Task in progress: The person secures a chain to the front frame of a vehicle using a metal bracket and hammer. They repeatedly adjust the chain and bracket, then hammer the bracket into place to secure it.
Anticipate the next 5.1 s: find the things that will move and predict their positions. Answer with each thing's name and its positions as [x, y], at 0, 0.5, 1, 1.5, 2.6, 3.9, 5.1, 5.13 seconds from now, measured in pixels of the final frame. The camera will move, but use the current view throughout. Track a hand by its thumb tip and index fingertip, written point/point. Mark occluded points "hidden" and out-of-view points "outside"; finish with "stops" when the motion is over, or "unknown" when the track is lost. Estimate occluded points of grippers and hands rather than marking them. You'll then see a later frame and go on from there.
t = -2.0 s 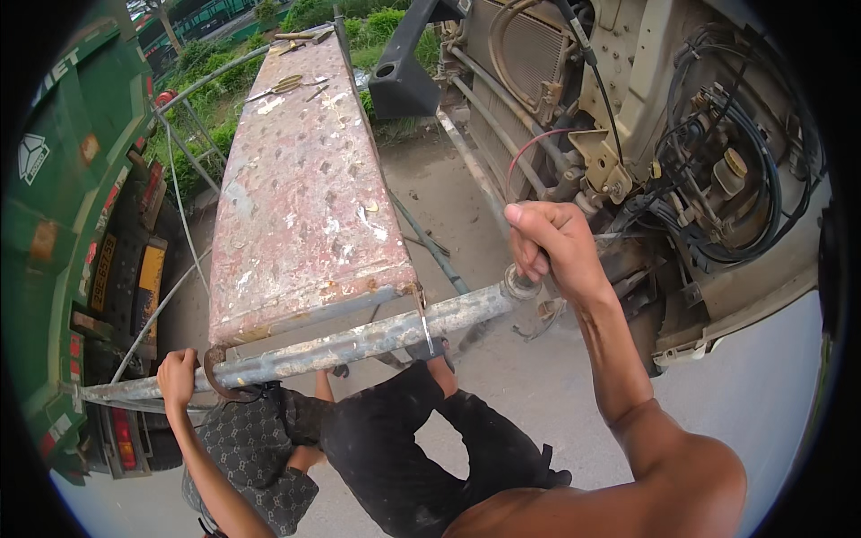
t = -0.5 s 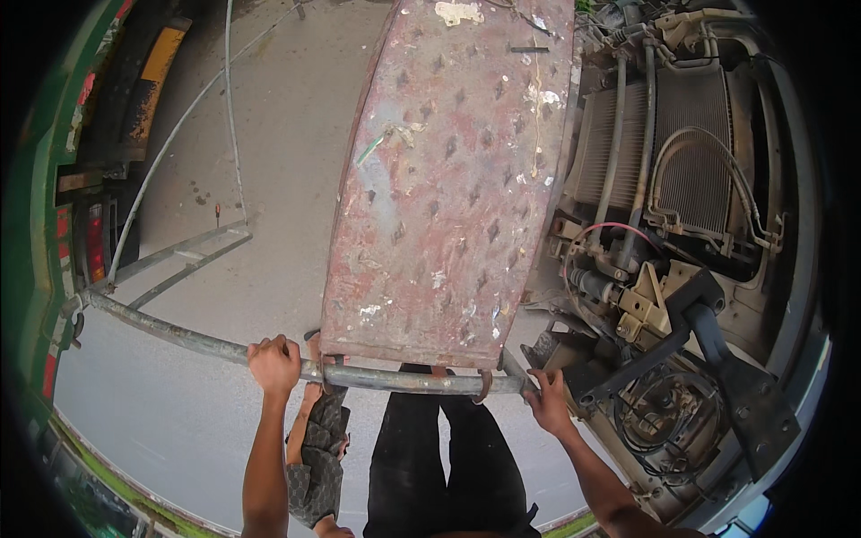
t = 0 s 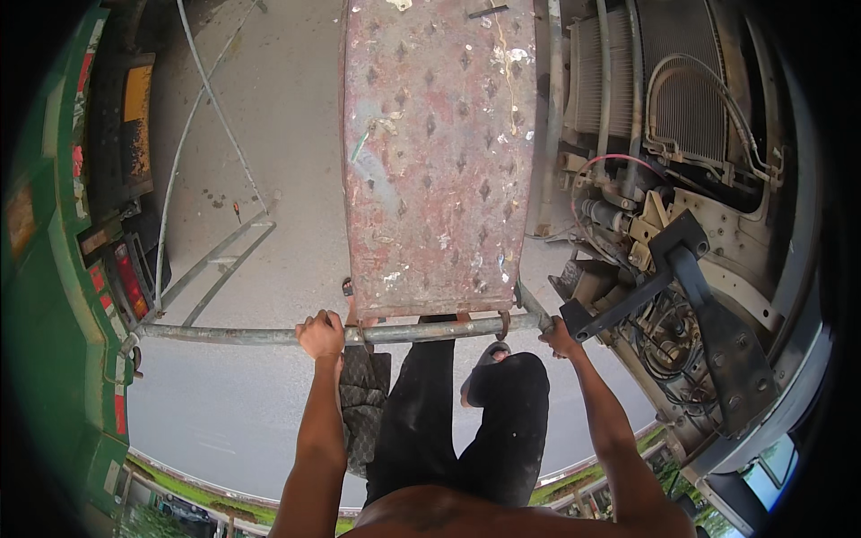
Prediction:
left hand: [329, 312]/[328, 320] [336, 308]/[334, 316] [334, 314]/[324, 320] [296, 275]/[296, 280] [186, 504]/[209, 489] unknown
right hand: [540, 335]/[550, 321] [550, 334]/[556, 329] [542, 345]/[549, 334] [509, 428]/[505, 413] [779, 264]/[758, 275] unknown

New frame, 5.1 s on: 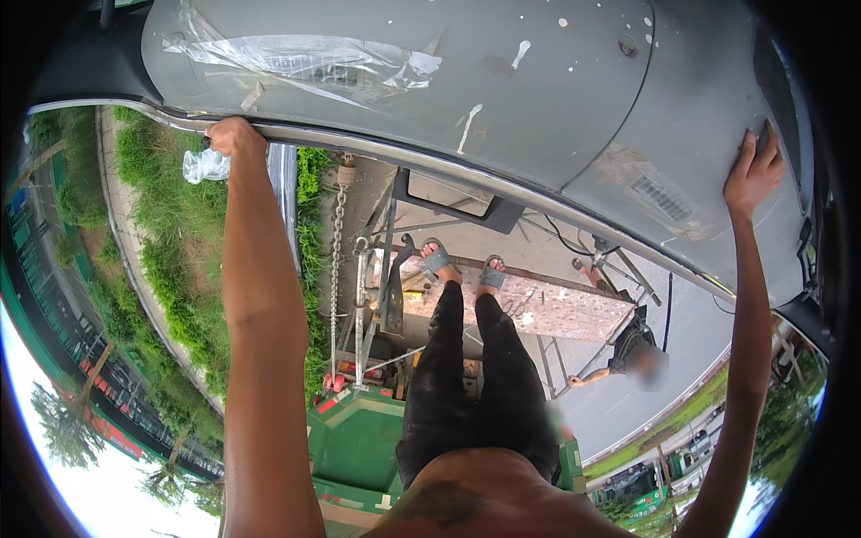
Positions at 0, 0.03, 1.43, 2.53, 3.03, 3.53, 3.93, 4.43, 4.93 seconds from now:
long metal chain with hook: [335, 262] [335, 262] [332, 286] [334, 273] stops
left hand: [218, 118]/[225, 135] [217, 120]/[225, 136] [342, 191]/[353, 199] [359, 136]/[360, 105] [360, 133]/[363, 103] [408, 207]/[417, 198] [448, 282]/[443, 284] [389, 284]/[380, 283] [392, 282]/[381, 280]
right hand: [749, 134]/[768, 121] [749, 134]/[768, 122] [766, 111]/[780, 101] [766, 118]/[779, 107] [767, 118]/[781, 107] [763, 122]/[777, 110] [757, 115]/[774, 106] [756, 114]/[774, 105] [758, 107]/[777, 100]

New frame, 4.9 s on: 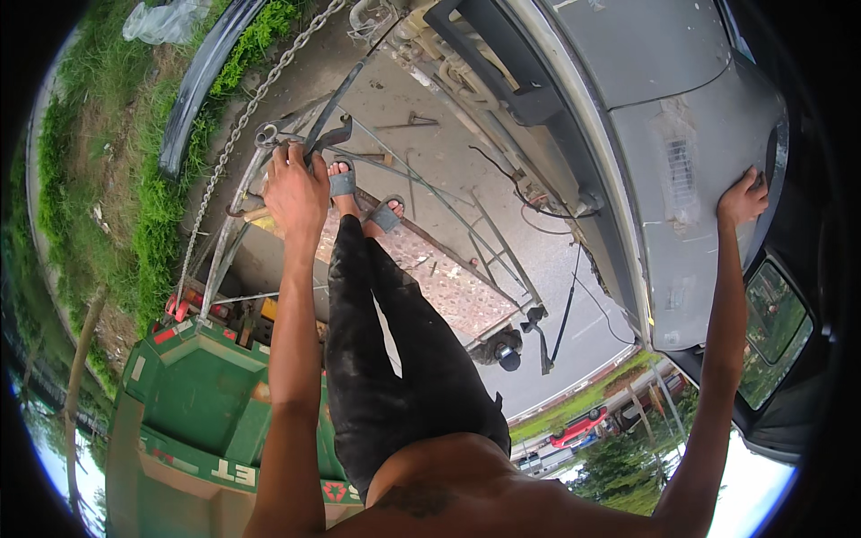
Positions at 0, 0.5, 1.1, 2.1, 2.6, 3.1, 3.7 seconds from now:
long metal chain with hook: [235, 132] [235, 132] [235, 132] [235, 132] [235, 132] [248, 108] [238, 111]
left hand: [316, 154]/[302, 148] [398, 286]/[390, 278] [389, 376]/[369, 377] [311, 372]/[296, 371] [231, 109]/[221, 102] [300, 12]/[303, 32] [311, 5]/[303, 18]
right hand: [752, 169]/[765, 176] [749, 167]/[762, 174] [749, 168]/[764, 175] [418, 409]/[423, 414] [524, 270]/[531, 266] [617, 135]/[647, 146] [638, 137]/[668, 150]

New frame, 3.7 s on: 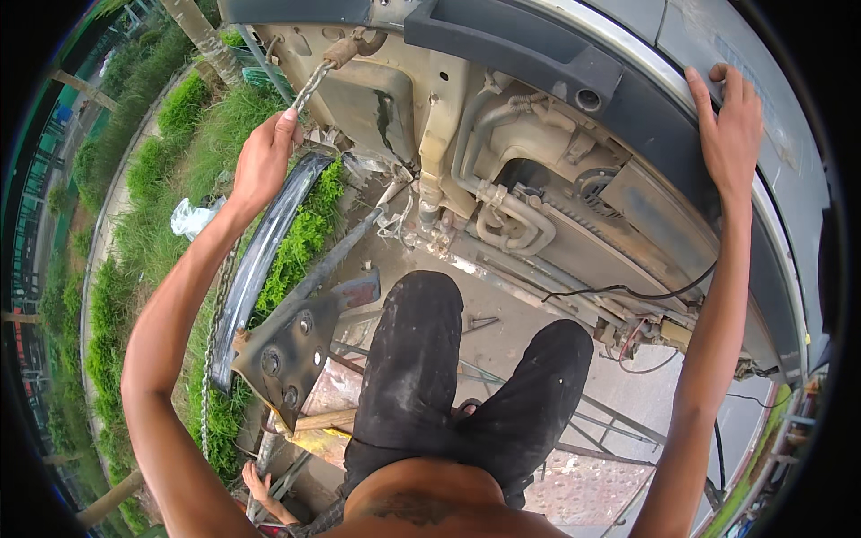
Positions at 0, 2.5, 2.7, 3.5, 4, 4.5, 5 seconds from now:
long metal chain with hook: [229, 262] [203, 295] [221, 227] [199, 194] [179, 194] [190, 207] [216, 254]
left hand: [292, 110]/[292, 142] [278, 99]/[279, 103] [274, 98]/[277, 110] [232, 102]/[219, 125] [217, 109]/[204, 125] [232, 123]/[212, 128] [260, 132]/[239, 134]

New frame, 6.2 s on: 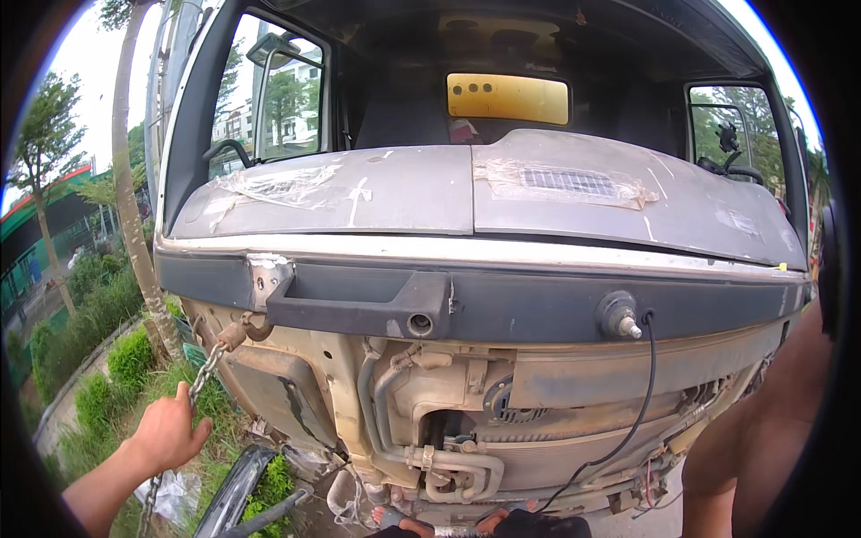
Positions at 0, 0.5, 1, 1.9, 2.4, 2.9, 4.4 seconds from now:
long metal chain with hook: [159, 471] [166, 467] [176, 464] [183, 420] [187, 446] [188, 450] [179, 512]
left hand: [224, 424]/[201, 398] [217, 398]/[195, 371] [215, 392]/[210, 400] [196, 373]/[202, 401] [204, 379]/[207, 419] [217, 383]/[219, 422] [229, 374]/[235, 386]
right hand: [572, 454]/[566, 418] [666, 443]/[675, 403] [575, 501]/[598, 461] outside outside outside [403, 309]/[402, 299]

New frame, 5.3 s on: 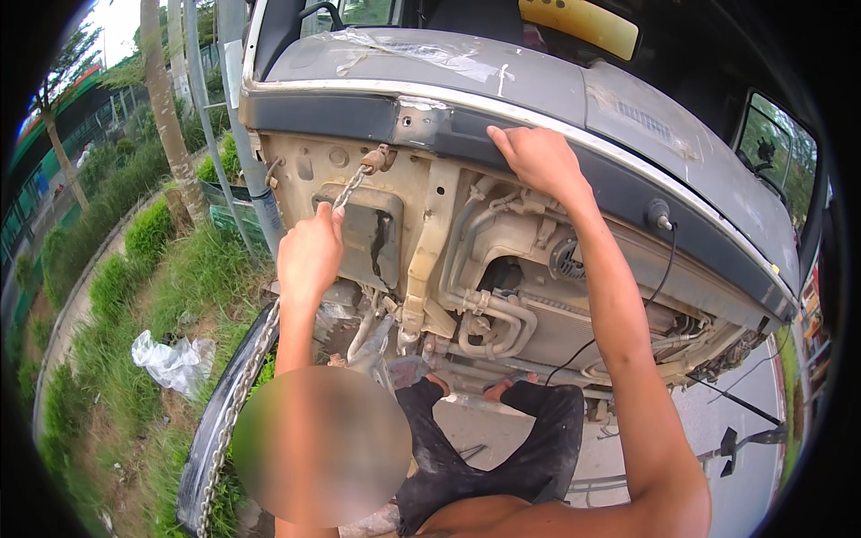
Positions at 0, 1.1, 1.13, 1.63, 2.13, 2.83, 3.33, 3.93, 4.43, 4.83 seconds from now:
long metal chain with hook: [273, 320] [267, 320] [267, 321] [266, 320] [266, 325] [267, 322] [281, 309] [327, 179] stops
left hand: [338, 210]/[325, 225] [333, 209]/[319, 226] [333, 209]/[319, 225] [333, 210]/[319, 225] [335, 210]/[321, 224] [336, 211]/[322, 220] [353, 207]/[338, 214] [323, 204]/[307, 202] [316, 202]/[301, 202] [316, 202]/[299, 204]
right hand: [493, 133]/[513, 156] [495, 131]/[509, 156] [495, 131]/[510, 156] [494, 131]/[510, 157] [495, 130]/[511, 156] [496, 129]/[511, 156] [512, 135]/[524, 160] [464, 130]/[469, 150] [463, 131]/[467, 146] [459, 133]/[461, 144]

